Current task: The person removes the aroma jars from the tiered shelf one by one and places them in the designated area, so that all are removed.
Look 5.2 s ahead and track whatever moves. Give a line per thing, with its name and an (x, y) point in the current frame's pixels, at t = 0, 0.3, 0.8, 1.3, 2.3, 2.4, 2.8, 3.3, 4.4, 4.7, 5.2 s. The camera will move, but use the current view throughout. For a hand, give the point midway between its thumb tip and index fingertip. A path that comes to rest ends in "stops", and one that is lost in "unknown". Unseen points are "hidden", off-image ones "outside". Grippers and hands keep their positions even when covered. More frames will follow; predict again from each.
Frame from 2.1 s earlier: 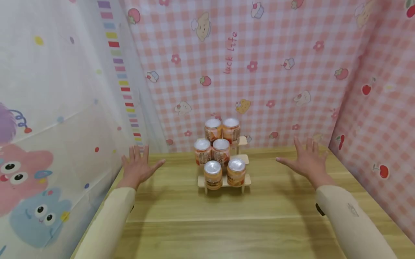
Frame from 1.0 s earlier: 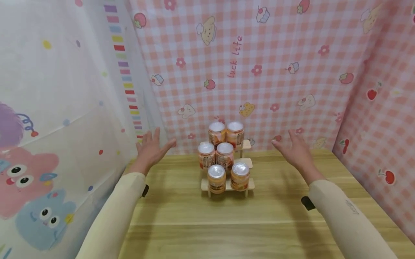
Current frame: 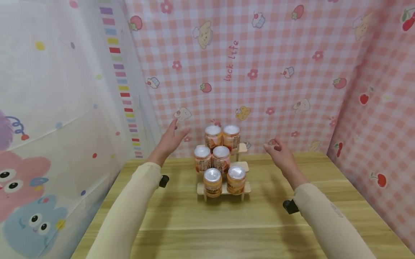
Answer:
orange aroma jar with silver lid: (213, 136) (213, 136) (213, 136) (213, 136) (213, 136) (213, 135) (212, 133) (192, 121) (187, 196) (195, 205) (199, 210)
left hand: (183, 121) (188, 120) (196, 121) (206, 126) (212, 132) (212, 132) (212, 128) (191, 114) (186, 188) (194, 197) (198, 201)
right hand: (267, 140) (263, 144) (259, 159) (253, 174) (246, 185) stops

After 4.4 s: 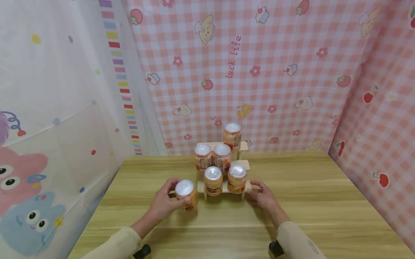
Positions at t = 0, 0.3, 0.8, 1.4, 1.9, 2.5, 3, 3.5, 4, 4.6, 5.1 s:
orange aroma jar with silver lid: (187, 194) (195, 203) (199, 209) stops
orange aroma jar with silver lid: (232, 135) (232, 135) (232, 135) (232, 135) (232, 135) (232, 135) (232, 135) (232, 136) (232, 135) (227, 118) (209, 115)
left hand: (186, 187) (194, 195) (198, 200) (189, 176) (189, 145) (208, 120) (226, 123) (231, 129) (232, 129) (225, 112) (208, 107)

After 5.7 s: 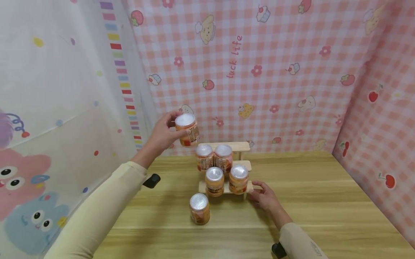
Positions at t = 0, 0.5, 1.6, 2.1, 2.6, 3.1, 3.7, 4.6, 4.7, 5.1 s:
orange aroma jar with silver lid: (187, 129) (174, 154) (176, 202) (179, 208) stops
left hand: (187, 123) (174, 147) (176, 194) (179, 200) (178, 188) (180, 171) (191, 154) (203, 152) stops

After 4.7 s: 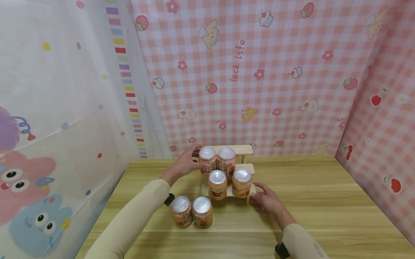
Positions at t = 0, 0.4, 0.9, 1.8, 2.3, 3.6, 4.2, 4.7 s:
peach-pink aroma jar with silver lid: (207, 160) (208, 160) (199, 154) (154, 180) (157, 204) (159, 211) (165, 213) (165, 213)
left hand: (206, 155) (207, 155) (198, 148) (155, 173) (158, 195) (158, 197) (161, 172) (180, 144)

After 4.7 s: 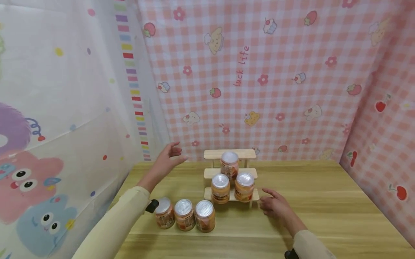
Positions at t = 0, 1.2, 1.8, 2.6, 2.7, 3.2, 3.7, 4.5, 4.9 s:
peach-pink aroma jar with silver lid: (230, 165) (230, 165) (229, 164) (231, 158) (232, 155) (236, 158) (235, 188) (229, 214) (227, 215)
left hand: (184, 147) (208, 149) stops
right hand: (259, 190) (234, 152) (229, 157) (229, 151) (231, 148) (234, 151) (232, 180) (226, 206) (226, 207)

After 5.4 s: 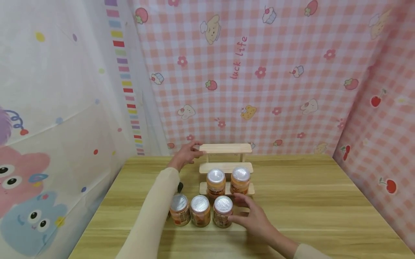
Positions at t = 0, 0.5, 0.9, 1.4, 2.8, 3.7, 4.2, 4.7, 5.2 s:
orange aroma jar with silver lid: (240, 181) (240, 181) (240, 181) (240, 181) (247, 194) (246, 209) stops
right hand: (229, 201) (245, 183) (242, 172) (237, 173) (245, 186) (244, 201) (238, 183) (216, 175) (214, 175)

